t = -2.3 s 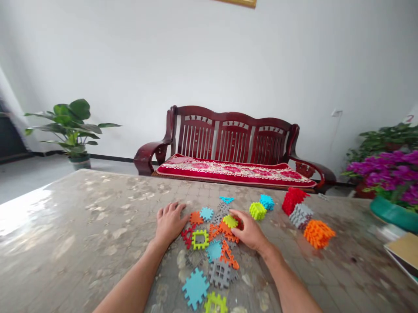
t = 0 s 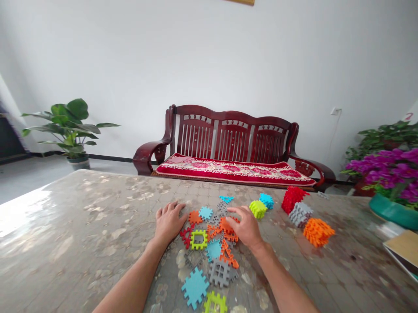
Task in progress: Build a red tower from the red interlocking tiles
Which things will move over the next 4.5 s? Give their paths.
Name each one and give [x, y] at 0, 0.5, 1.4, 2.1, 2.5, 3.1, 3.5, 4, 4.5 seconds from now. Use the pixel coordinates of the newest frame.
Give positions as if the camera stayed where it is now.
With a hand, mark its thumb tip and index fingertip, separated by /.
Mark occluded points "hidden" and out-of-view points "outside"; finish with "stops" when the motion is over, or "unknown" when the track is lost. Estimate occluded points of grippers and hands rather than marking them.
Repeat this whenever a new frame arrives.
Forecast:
lime green frame tile: [199, 239] [198, 239] [262, 202] [259, 206] stops
lime green window tile: [215, 303] [215, 303] [215, 303] [215, 303] outside [202, 294] [199, 266] [199, 246] [217, 217]
solid light blue tile: [195, 288] [195, 288] [195, 288] [195, 288] [195, 288] [196, 256] [197, 234] [200, 224] [200, 224]
solid light blue tile: [214, 250] [214, 250] [214, 250] [214, 250] [214, 250] [215, 243] [217, 232] [218, 234] [219, 235]
solid orange tile: [195, 217] [195, 217] [195, 217] [195, 217] [195, 217] [195, 211] [194, 202] [193, 198] [193, 198]
red triangle tile: [186, 236] [186, 236] [186, 236] [186, 236] [186, 236] [185, 224] [185, 218] stops
right hand: [230, 217]/[227, 211] [201, 250]/[199, 228] [262, 206]/[269, 200] [214, 257]/[212, 249] outside outside/[200, 289] [199, 283]/[195, 263] [196, 249]/[195, 242] [222, 211]/[218, 211]

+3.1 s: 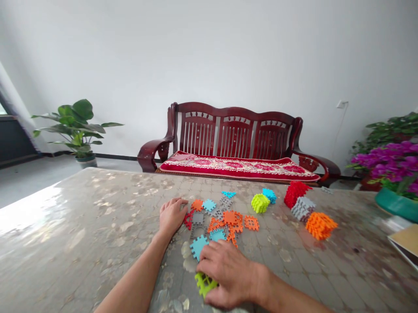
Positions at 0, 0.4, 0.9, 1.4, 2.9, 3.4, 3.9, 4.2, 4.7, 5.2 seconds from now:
lime green window tile: [206, 283] [203, 257] [202, 238] [220, 211] [264, 195] [262, 199] [261, 199] [260, 199] [262, 199] [274, 202]
stack of lime green tiles: [260, 204] [260, 204] [260, 204] [260, 204] [260, 204] [260, 204] [259, 202] [259, 202] [261, 203] [273, 207]
solid light blue tile: [199, 248] [200, 227] [202, 218] stops
solid light blue tile: [217, 236] [219, 226] stops
solid orange tile: [198, 205] [197, 197] [196, 194] stops
red triangle tile: [189, 218] [189, 212] stops
right hand: [204, 302]/[204, 277] [203, 272]/[199, 254] [199, 241]/[198, 235] [224, 205]/[221, 205] [262, 197]/[269, 191] [260, 201]/[269, 193] [256, 204]/[271, 194] [255, 208]/[272, 196] [259, 210]/[274, 199] [270, 212]/[283, 208]

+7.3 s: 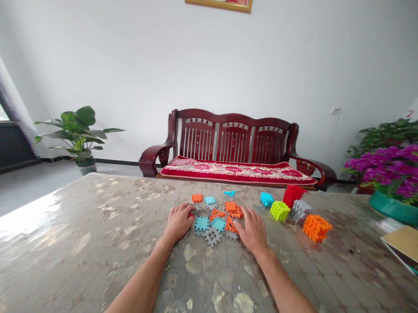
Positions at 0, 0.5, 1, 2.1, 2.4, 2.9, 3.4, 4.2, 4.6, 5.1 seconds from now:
solid light blue tile: [202, 223] [202, 223] [202, 223] [202, 223] [202, 223] [193, 224] [192, 229] [193, 234] stops
solid light blue tile: [218, 223] [218, 224] [218, 224] [218, 224] [218, 224] [210, 229] [205, 233] stops
gray window tile: [212, 237] [212, 237] [212, 237] [212, 237] [212, 237] [206, 244] [204, 250] stops
solid gray tile: [231, 233] [231, 233] [232, 233] [232, 233] [232, 233] [231, 235] [228, 242] [225, 245] stops
orange window tile: hidden hidden hidden hidden [238, 220] [234, 223] [236, 227] [240, 233] stops
solid orange tile: [231, 206] [231, 206] [231, 206] [231, 206] [232, 207] [226, 208] [221, 210] [216, 212] stops
left hand: [189, 217]/[195, 210] [188, 218]/[197, 209] [187, 217]/[196, 209] [185, 217]/[195, 208] [184, 216]/[193, 208] [181, 214]/[190, 206] [184, 216]/[193, 206] [190, 216]/[196, 208] stops
right hand: [236, 221]/[241, 209] [241, 218]/[240, 210] [239, 217]/[239, 209] [243, 216]/[237, 211] [247, 215]/[244, 207] [243, 216]/[236, 213] [234, 220]/[227, 221] [232, 213]/[226, 212] [230, 215]/[221, 203] [236, 211]/[232, 201]

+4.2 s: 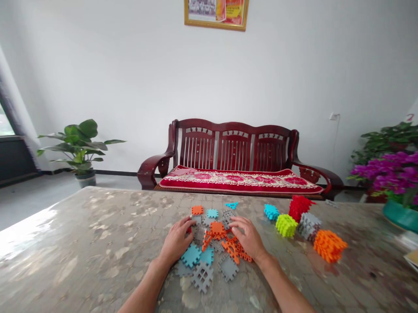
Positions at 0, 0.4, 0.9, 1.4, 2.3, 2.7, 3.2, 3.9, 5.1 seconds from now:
gray grid tile: hidden [229, 223] [231, 223] [233, 221] [246, 214] [250, 219] stops
right hand: [235, 229]/[228, 228] [233, 231]/[222, 217] [239, 226]/[235, 215] [236, 229]/[231, 215] [249, 220]/[245, 206] [253, 224]/[244, 214] [238, 228]/[228, 226] [237, 223]/[229, 219] [236, 222]/[234, 224]

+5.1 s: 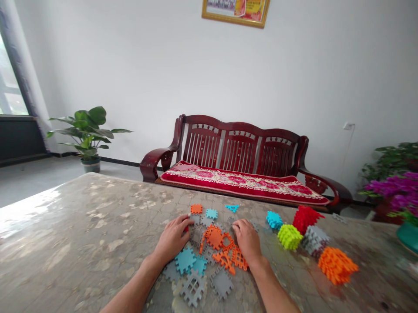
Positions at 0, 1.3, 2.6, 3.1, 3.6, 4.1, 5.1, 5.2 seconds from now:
gray openwork tile: [231, 225] [234, 226] [251, 226] [254, 223] stops
gray window tile: hidden hidden hidden hidden hidden [219, 225] [233, 225] [231, 225]
left hand: [185, 232]/[194, 224] [186, 232]/[193, 224] [186, 232]/[193, 223] [185, 232]/[193, 224] [185, 232]/[194, 224] [181, 223]/[188, 219] [182, 228]/[189, 224] [181, 228]/[189, 224]
right hand: [235, 226]/[233, 228] [236, 231]/[236, 215] [251, 230]/[259, 216] [254, 227]/[262, 219] [238, 233]/[229, 224] [231, 235]/[218, 227] [247, 233]/[238, 221] [244, 234]/[236, 224]

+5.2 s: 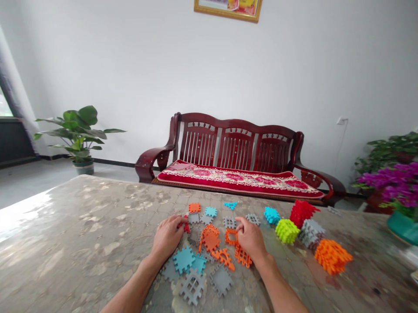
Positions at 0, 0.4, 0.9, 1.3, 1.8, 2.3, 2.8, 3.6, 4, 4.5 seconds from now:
solid light blue tile: [211, 211] [211, 211] [211, 211] [211, 211] [211, 211] [211, 211] [211, 211] [224, 210] stops
gray window tile: [229, 223] [230, 223] [231, 224] [252, 215] stops
gray square tile: hidden hidden hidden [206, 220] [206, 220] [206, 220] [207, 220] [229, 222] [230, 222] [233, 217]
right hand: [242, 230]/[234, 221] [238, 229]/[232, 212] [233, 230]/[231, 215] [252, 218]/[260, 208] [252, 221]/[263, 210] [253, 220]/[261, 209] [211, 229]/[208, 216] [232, 224]/[229, 216] [235, 226]/[233, 213] [236, 222]/[239, 208]

